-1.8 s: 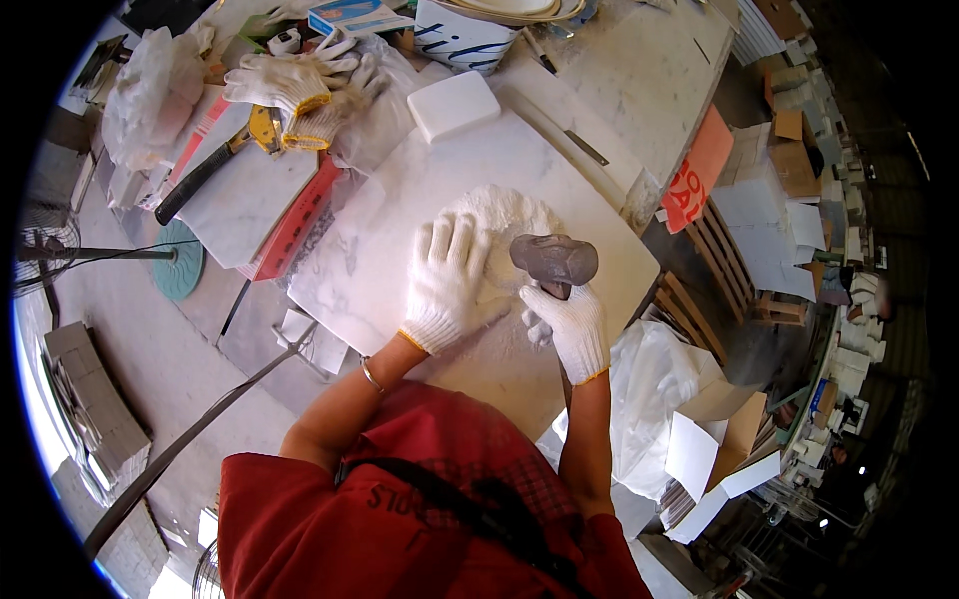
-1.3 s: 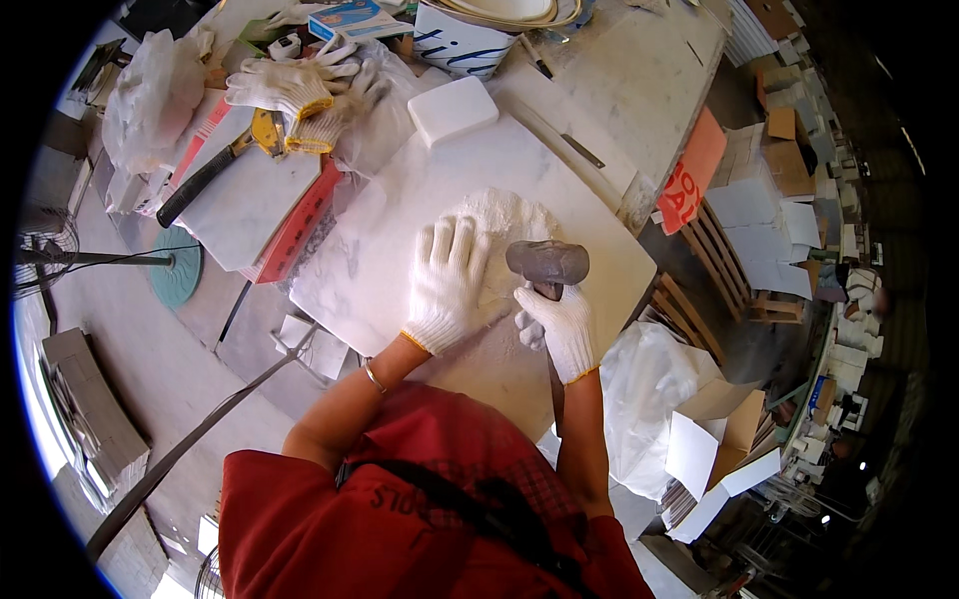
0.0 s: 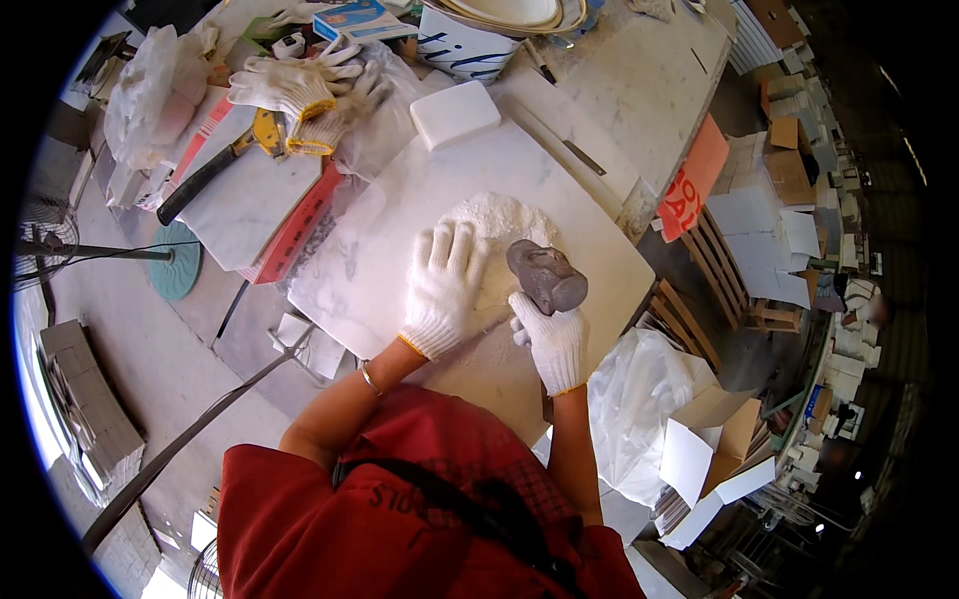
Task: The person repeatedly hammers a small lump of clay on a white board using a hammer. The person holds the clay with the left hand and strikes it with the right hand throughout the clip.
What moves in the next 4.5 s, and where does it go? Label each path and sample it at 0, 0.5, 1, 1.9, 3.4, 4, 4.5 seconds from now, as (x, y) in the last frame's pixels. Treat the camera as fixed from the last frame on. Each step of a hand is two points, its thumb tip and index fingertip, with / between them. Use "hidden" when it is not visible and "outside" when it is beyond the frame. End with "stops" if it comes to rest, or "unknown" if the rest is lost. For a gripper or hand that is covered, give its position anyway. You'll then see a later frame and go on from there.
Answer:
sledgehammer with dark metal head: (547, 280) (552, 288) (565, 292) (545, 277) (564, 378) (558, 387) (556, 381)
left hand: (500, 301)/(486, 238) (500, 298)/(483, 238) (502, 301)/(483, 239) (502, 298)/(484, 239) (530, 271)/(530, 213) (546, 340)/(568, 322) (502, 307)/(525, 287)
right hand: (510, 296)/(516, 299) (511, 302)/(519, 306) (522, 306)/(529, 308) (518, 299)/(524, 299) (540, 388)/(543, 387) (538, 395)/(532, 405) (535, 392)/(531, 398)

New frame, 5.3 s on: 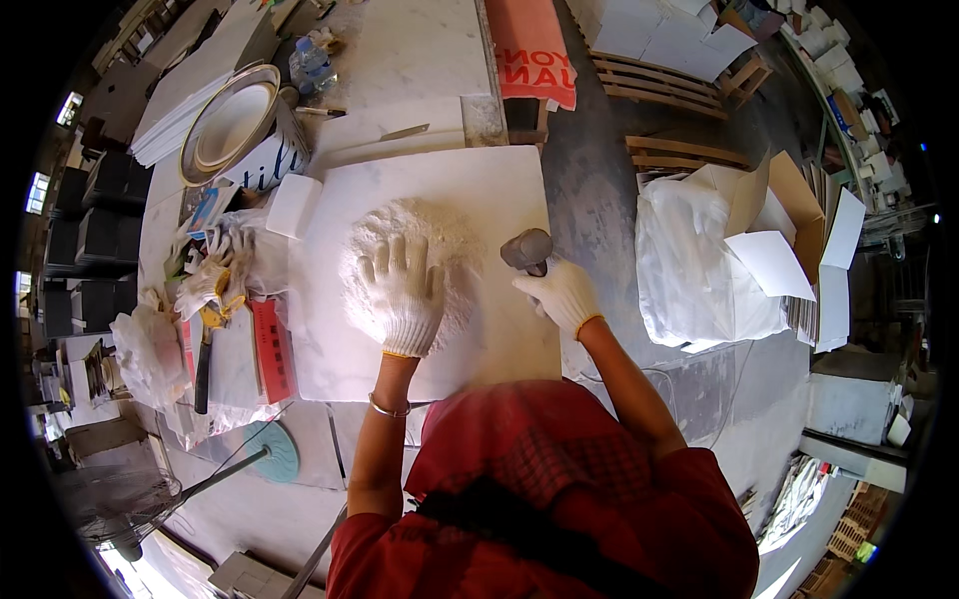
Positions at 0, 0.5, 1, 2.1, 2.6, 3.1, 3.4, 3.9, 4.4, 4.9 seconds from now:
sledgehammer with dark metal head: (527, 252) (583, 287) (566, 316) (538, 332) (547, 327) (545, 324) (548, 322) (549, 320) (547, 317) (549, 311)
left hand: (434, 268)/(423, 240) (550, 343)/(549, 291) (477, 264)/(458, 232) (478, 246)/(456, 215) (444, 263)/(429, 238) (371, 283)/(346, 268) (385, 264)/(370, 237) (461, 362)/(447, 308) (464, 319)/(440, 269) (496, 307)/(467, 259)
right hand: (517, 284)/(530, 279) (569, 311)/(575, 312) (554, 339)/(560, 346) (530, 351)/(538, 341) (536, 349)/(545, 347) (535, 346)/(544, 343) (535, 341)/(546, 348) (538, 340)/(548, 347) (536, 341)/(547, 350) (537, 332)/(547, 345)

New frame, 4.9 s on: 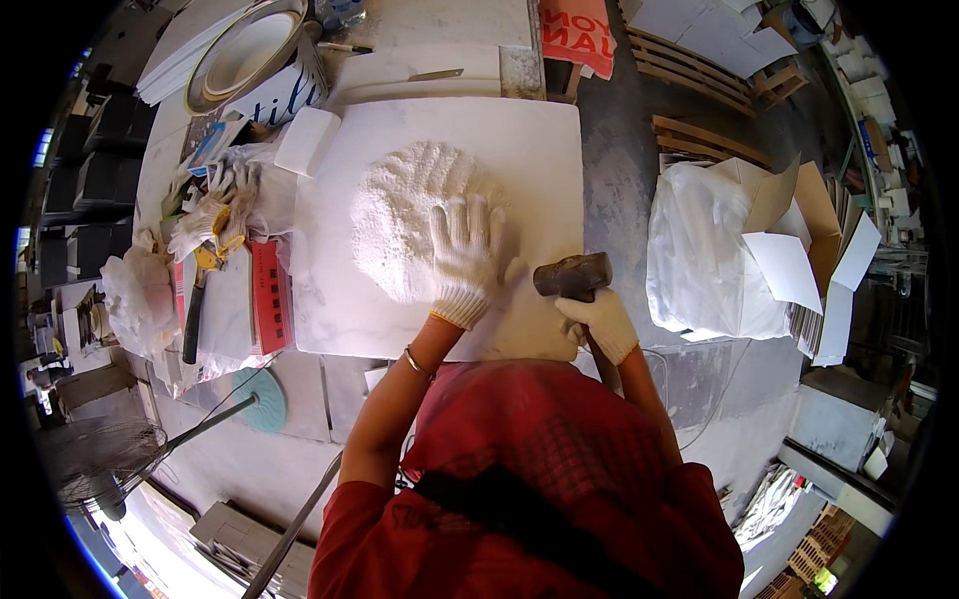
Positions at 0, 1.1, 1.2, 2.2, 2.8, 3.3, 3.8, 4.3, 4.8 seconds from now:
sledgehammer with dark metal head: (574, 279) (449, 203) (445, 207) (457, 198) (450, 207) (447, 210) (449, 208) (458, 197) (464, 185)
left hand: (518, 267)/(493, 213) (438, 235)/(381, 213) (436, 233)/(379, 211) (441, 236)/(384, 213) stops
right hand: (559, 299)/(567, 314) (441, 226)/(451, 210) (438, 229)/(448, 214) (446, 226)/(461, 217) (436, 229)/(449, 220) (440, 232)/(453, 229) (442, 235)/(454, 227) (443, 225)/(456, 217) (440, 221)/(453, 217)

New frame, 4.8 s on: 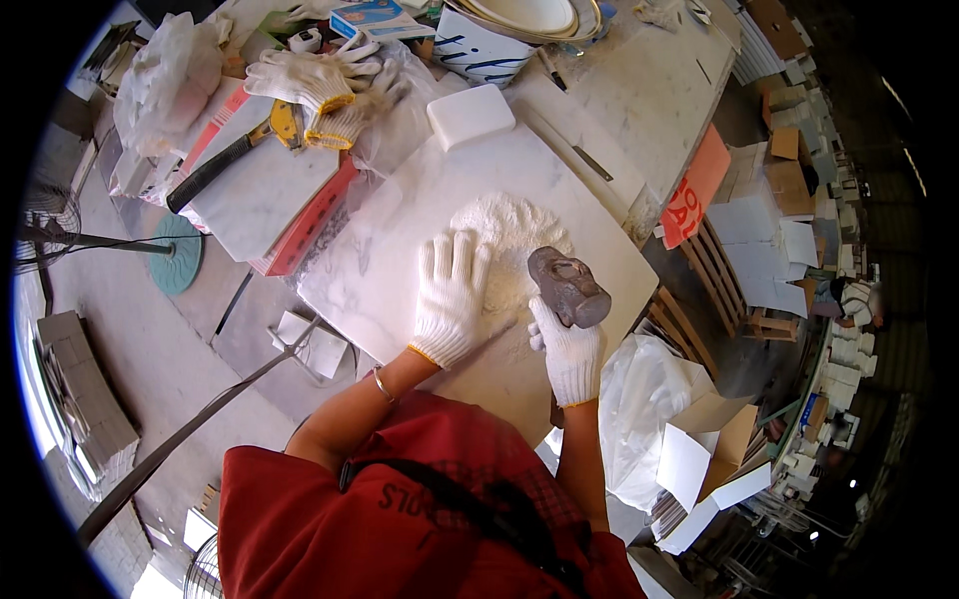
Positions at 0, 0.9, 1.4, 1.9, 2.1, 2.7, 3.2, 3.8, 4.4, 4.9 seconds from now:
sledgehammer with dark metal head: (568, 289) (569, 284) (564, 284) (559, 282) (560, 290) (529, 283) (541, 286) (531, 283) stops
right hand: (529, 300)/(536, 301) (536, 299)/(541, 296) (531, 299)/(536, 296) (530, 297)/(534, 296) (522, 300)/(529, 301) (512, 297)/(521, 299) (513, 301)/(523, 303) (506, 297)/(518, 296) stops

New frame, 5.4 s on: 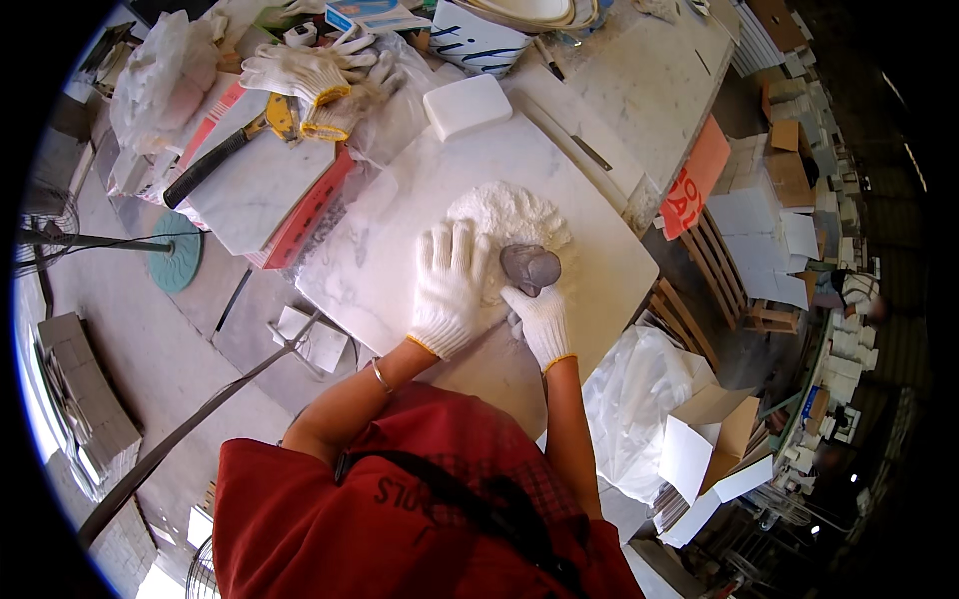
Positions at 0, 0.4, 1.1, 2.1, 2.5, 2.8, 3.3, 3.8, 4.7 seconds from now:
sledgehammer with dark metal head: (530, 270) (547, 270) (538, 267) (530, 271) (556, 273) (552, 271) (543, 270) (533, 267) (529, 265)

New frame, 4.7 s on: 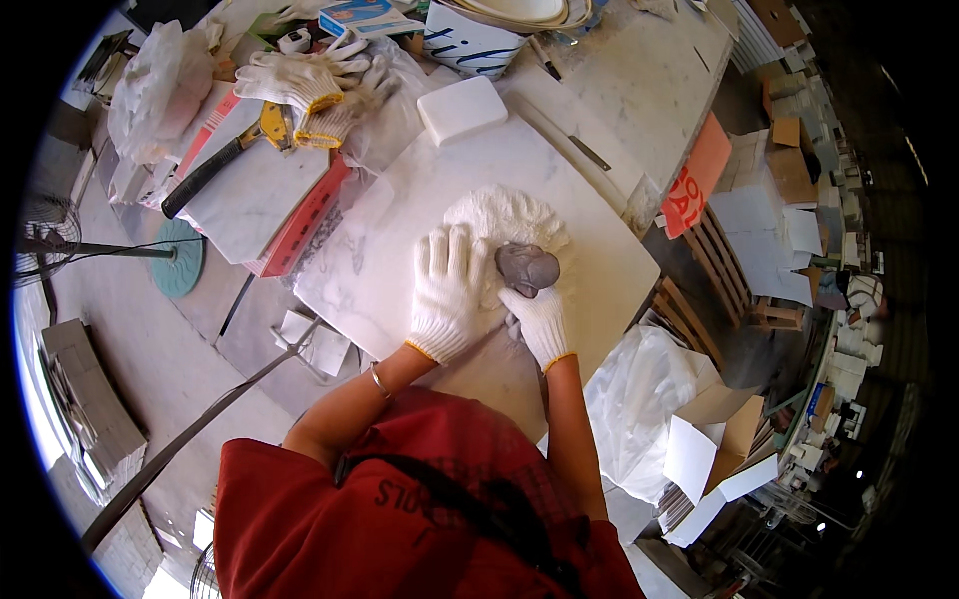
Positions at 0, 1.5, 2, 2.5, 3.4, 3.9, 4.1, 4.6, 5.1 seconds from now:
sledgehammer with dark metal head: (527, 270) (552, 268) (552, 271) (567, 274) (555, 270) (550, 269) (562, 272) (566, 271) (573, 268)
right hand: (506, 291)/(516, 289) (512, 285)/(522, 286) (512, 290)/(523, 295) (522, 289)/(529, 290) (522, 293)/(531, 289) (519, 290)/(529, 284) (519, 291)/(530, 287) (525, 289)/(535, 287) (530, 291)/(539, 287)

